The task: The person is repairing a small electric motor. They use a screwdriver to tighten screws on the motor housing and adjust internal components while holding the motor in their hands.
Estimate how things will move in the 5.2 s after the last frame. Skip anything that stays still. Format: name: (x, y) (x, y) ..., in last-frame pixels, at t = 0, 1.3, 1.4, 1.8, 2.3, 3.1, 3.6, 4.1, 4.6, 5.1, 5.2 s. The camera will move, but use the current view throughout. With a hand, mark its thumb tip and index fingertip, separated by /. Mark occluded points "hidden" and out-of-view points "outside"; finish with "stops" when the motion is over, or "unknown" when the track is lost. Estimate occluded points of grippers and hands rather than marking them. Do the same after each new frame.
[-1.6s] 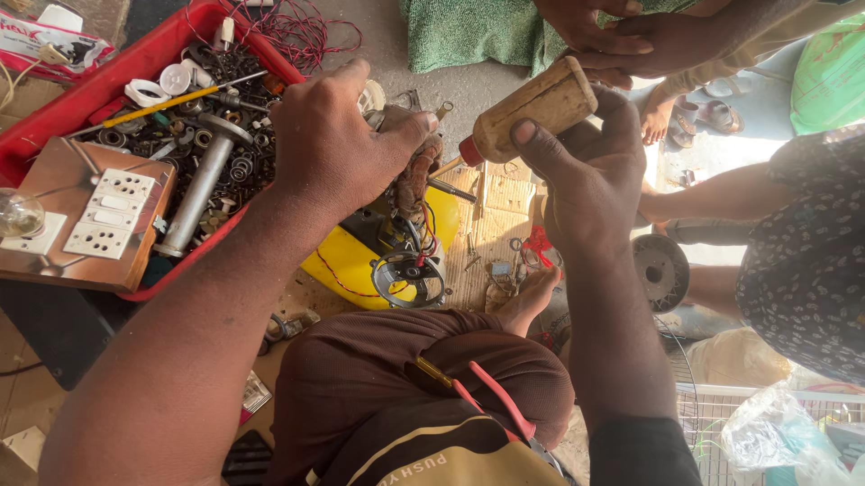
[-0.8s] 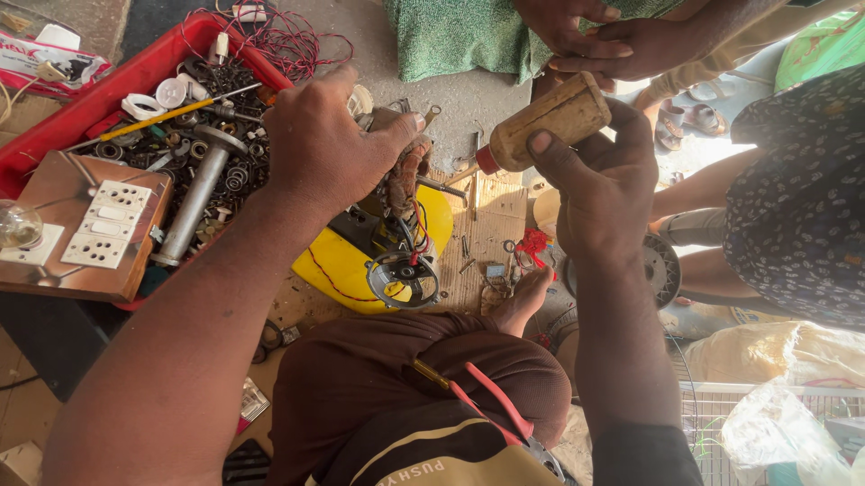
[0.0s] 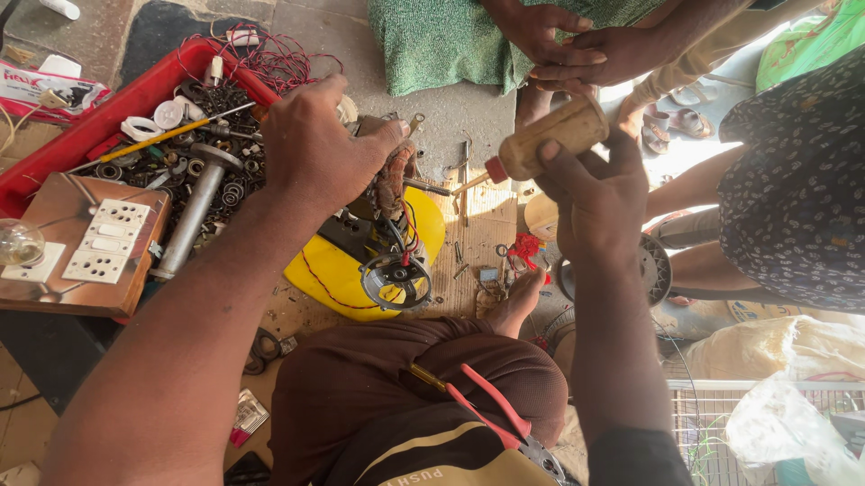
oil bottle with red cap: (554, 136) (514, 263) (512, 262) (505, 264) (505, 258) (502, 262) (507, 259) hidden hidden hidden hidden
metal motor end cover with gearbox: (396, 282) (423, 284) (425, 284) (424, 290) (426, 286) (428, 289) (430, 289) (431, 293) (412, 288) (439, 277) (443, 275)
left hand: (397, 129)/(346, 100) (417, 300)/(406, 275) (422, 303)/(410, 276) (427, 314)/(393, 269) (428, 314)/(393, 266) (430, 315)/(393, 266) (430, 316)/(393, 266) (425, 323)/(404, 279) (402, 314)/(393, 282) (433, 313)/(419, 281) (429, 306)/(424, 279)
right hand: (558, 149)/(579, 127) (526, 261)/(528, 239) (520, 259)/(529, 238) (505, 267)/(530, 234) (502, 266)/(538, 228) (500, 269)/(530, 231) (504, 268)/(537, 230) (492, 256)/(472, 263) (507, 252)/(503, 239) (455, 343)/(488, 246) (451, 338)/(488, 228)

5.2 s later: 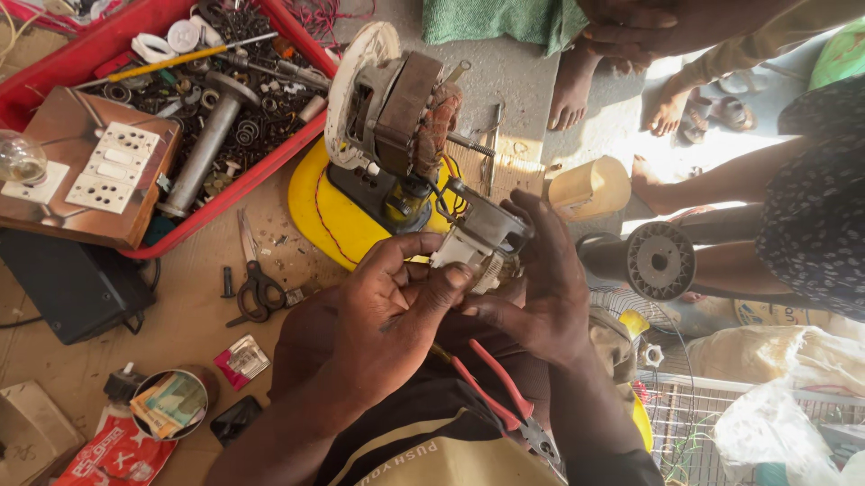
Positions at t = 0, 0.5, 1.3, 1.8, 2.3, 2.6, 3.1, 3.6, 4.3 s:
metal motor end cover with gearbox: (481, 243) (512, 164) (508, 129) (494, 169) (472, 159) (469, 169) (467, 176) (467, 167) (458, 157)
fan motor on yellow base: (403, 111) (415, 113) (404, 81) (420, 103) (401, 118) (404, 118) (404, 116) (407, 109) (400, 113)
left hand: (454, 275)/(448, 246) (468, 118)/(435, 61) (440, 96)/(432, 59) (435, 98)/(418, 42) (412, 65)/(378, 15) (412, 64)/(387, 20) (413, 68)/(390, 22) (410, 66)/(386, 19) (412, 69)/(380, 20)
right hand: (469, 312)/(527, 198) (568, 192)/(543, 125) (547, 110)/(497, 92) (482, 218)/(514, 133) (441, 210)/(499, 106) (431, 211)/(481, 119) (429, 210)/(486, 124) (424, 212)/(476, 121) (416, 200)/(467, 106)

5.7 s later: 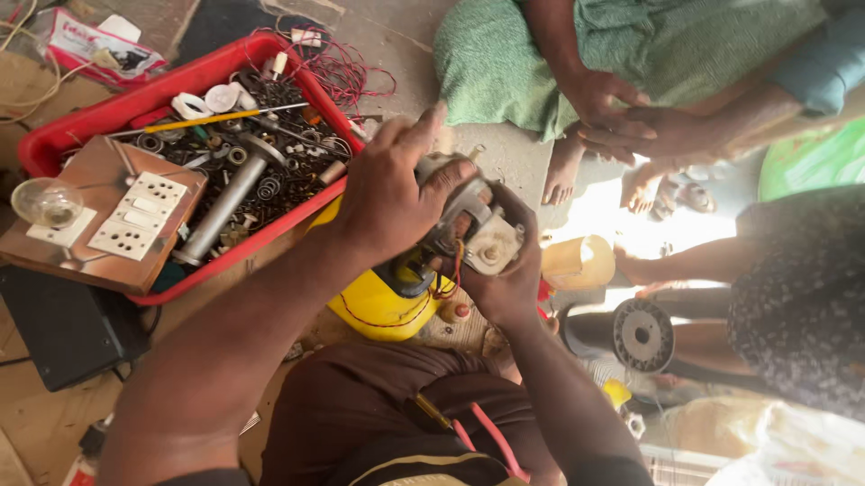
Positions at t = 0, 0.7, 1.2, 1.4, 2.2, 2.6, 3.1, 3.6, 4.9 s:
oil bottle with red cap: (456, 312) (456, 312) (456, 312) (456, 312) (456, 312) (456, 312) (456, 312) (456, 312) (618, 314)
metal motor end cover with gearbox: (482, 232) (489, 239) (435, 202) (405, 180) (369, 153) (367, 152) (366, 171) (388, 163) hidden
fan motor on yellow base: (439, 192) (462, 187) (411, 139) (380, 111) (347, 80) (343, 76) (341, 103) (375, 92) (472, 219)
red-handled pliers: (489, 440) (489, 440) (649, 471) (576, 427) (489, 213) (552, 209) (479, 212) hidden (512, 439)
left hand: (474, 171)/(437, 115) (491, 226)/(466, 160) (441, 189)/(416, 108) (412, 158)/(386, 79) (376, 135)/(364, 46) (373, 145)/(359, 52) (367, 151)/(355, 66) (399, 147)/(390, 68) (462, 231)/(463, 176)
right hand: (434, 264)/(493, 187) outside (599, 455)/(598, 432) (555, 398)/(549, 384) (473, 264)/(464, 246) (469, 234)/(461, 226) (460, 232)/(448, 218) (543, 342)/(535, 339) (640, 345)/(642, 339)

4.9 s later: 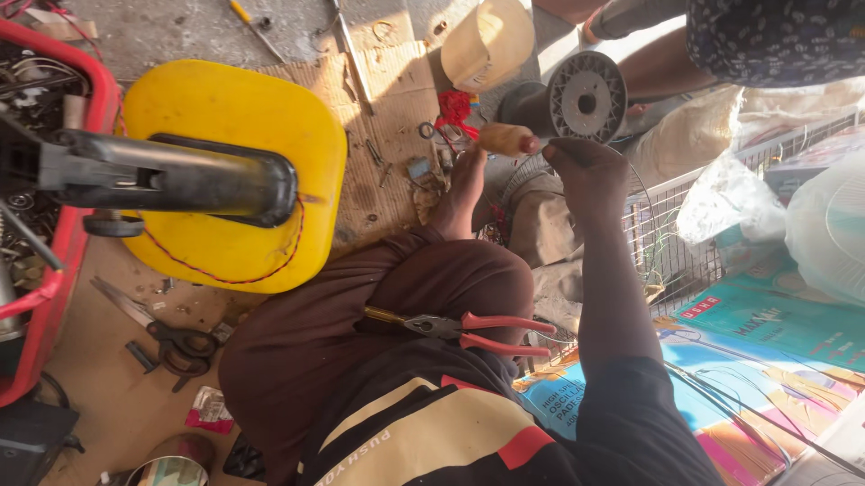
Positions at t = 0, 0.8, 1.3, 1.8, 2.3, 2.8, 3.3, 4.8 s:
oil bottle with red cap: (506, 139) (483, 194) stops
metal motor end cover with gearbox: hidden (155, 211) (228, 363) (258, 456) (260, 456) (269, 422) (266, 394) (262, 391)
fan motor on yellow base: (176, 175) (27, 162) (178, 288) (254, 363) (266, 359) (257, 351) (251, 322) (240, 320)
left hand: (170, 202)/(95, 125) (152, 209)/(55, 143) (247, 351)/(190, 252) (275, 461)/(275, 364) (273, 461)/(274, 370) (291, 424)/(279, 338) (288, 383)/(255, 299) (275, 389)/(247, 302)
right hand: (553, 154)/(554, 144) (493, 195)/(497, 190) (466, 99)/(460, 84) (222, 164)/(181, 167) (230, 174)/(203, 168) (203, 158)/(173, 162) (140, 137)/(136, 146) (126, 141)/(120, 141)

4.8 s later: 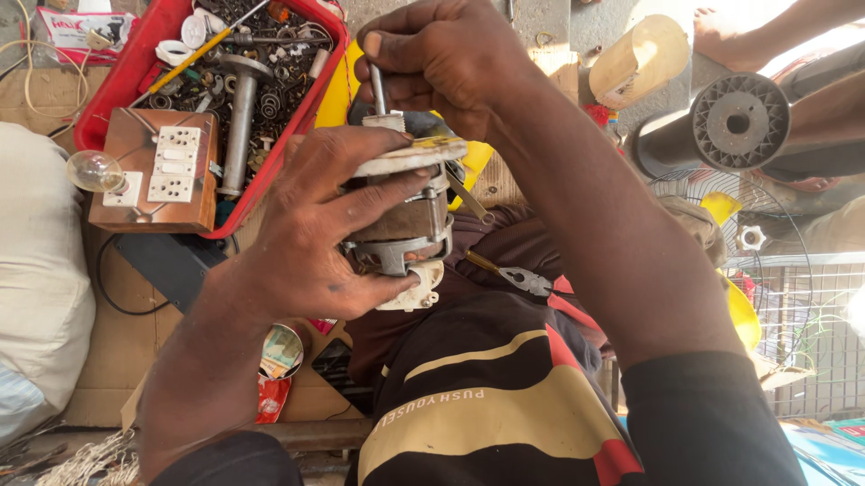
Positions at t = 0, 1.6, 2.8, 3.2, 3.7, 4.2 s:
metal motor end cover with gearbox: (403, 267) (407, 233) (445, 107) (426, 165) (475, 100) (481, 95)
fan motor on yellow base: (399, 209) (386, 162) (393, 40) (411, 76) (422, 49) (400, 87)
left hand: (406, 277)/(425, 182) (367, 240)/(410, 182) (429, 109)/(398, 42) (435, 53)/(421, 40) (454, 4)/(422, 14) (419, 157)/(424, 7)
right hand: (369, 40)/(362, 42) (659, 260)/(694, 264) (669, 140)/(649, 133) (446, 109)/(458, 98) (451, 159)/(486, 28) (487, 142)/(474, 37)

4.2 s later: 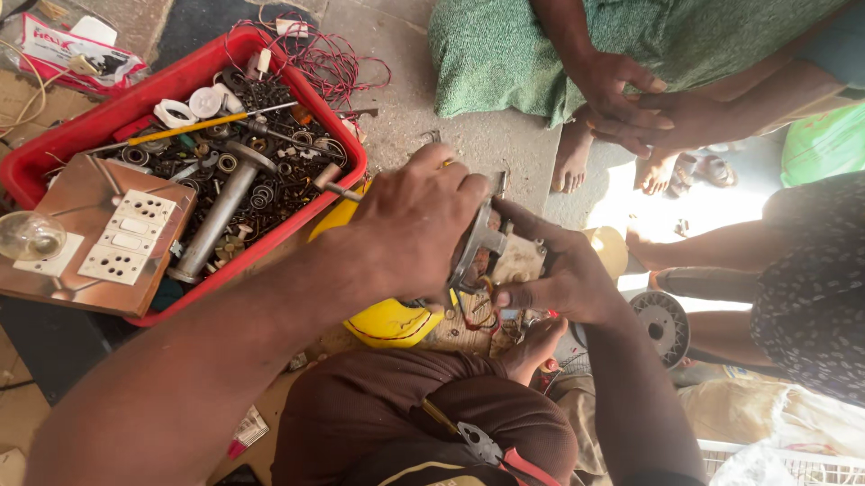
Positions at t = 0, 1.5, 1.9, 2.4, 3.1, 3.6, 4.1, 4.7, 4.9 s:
metal motor end cover with gearbox: (500, 257) (517, 269) (518, 259) (512, 269) (526, 268) (521, 258) stops
fan motor on yellow base: (439, 236) (458, 243) (452, 244) (454, 244) (457, 241) (455, 214) stops
left hand: (441, 299)/(476, 183) (440, 248)/(482, 184) (433, 280)/(478, 179) (437, 288)/(480, 182) (441, 282)/(484, 177) (480, 237)/(466, 169) (477, 239)/(466, 179) (483, 232)/(469, 180) (483, 229)/(463, 186)
right hand: (502, 299)/(500, 207) (523, 323)/(525, 237) (528, 316)/(533, 215) (523, 313)/(524, 222) (542, 318)/(545, 235) (533, 309)/(536, 235) (531, 313)/(537, 240) (518, 293)/(525, 226) (525, 294)/(531, 227)

